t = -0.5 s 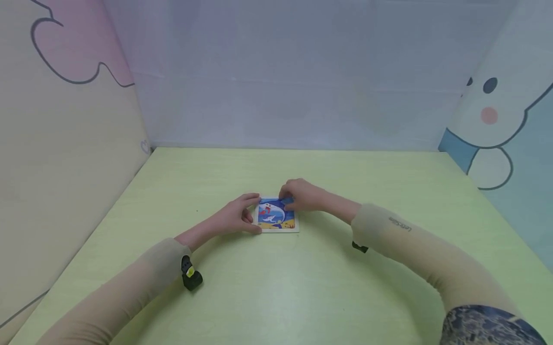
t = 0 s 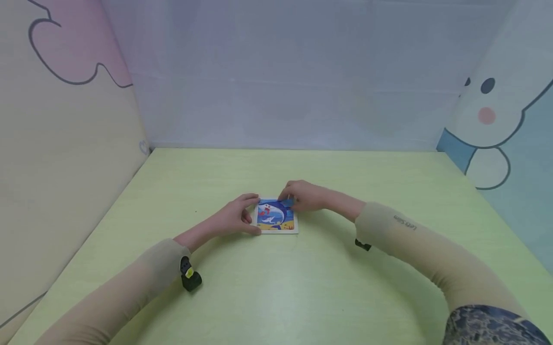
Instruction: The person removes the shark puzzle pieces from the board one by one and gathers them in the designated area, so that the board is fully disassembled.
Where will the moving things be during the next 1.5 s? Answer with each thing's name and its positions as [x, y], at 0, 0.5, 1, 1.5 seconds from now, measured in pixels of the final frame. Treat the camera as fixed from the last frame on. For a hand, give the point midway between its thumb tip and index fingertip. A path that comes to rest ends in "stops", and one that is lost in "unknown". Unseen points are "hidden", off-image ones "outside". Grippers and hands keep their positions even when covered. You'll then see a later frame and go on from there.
light blue corner puzzle piece: [288, 203] [288, 203] [287, 203] [312, 193]
right hand: [283, 204] [285, 204] [286, 204] [311, 194]

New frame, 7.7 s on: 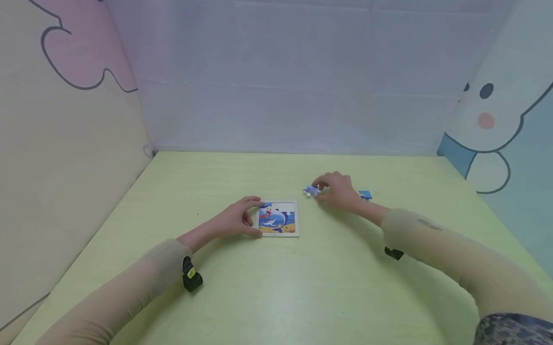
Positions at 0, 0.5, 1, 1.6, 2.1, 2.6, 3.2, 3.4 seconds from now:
dark blue edge puzzle piece: [312, 192] [321, 188] [330, 190] [343, 190] stops
right hand: [313, 192] [322, 189] [331, 191] [346, 191] [346, 194] stops

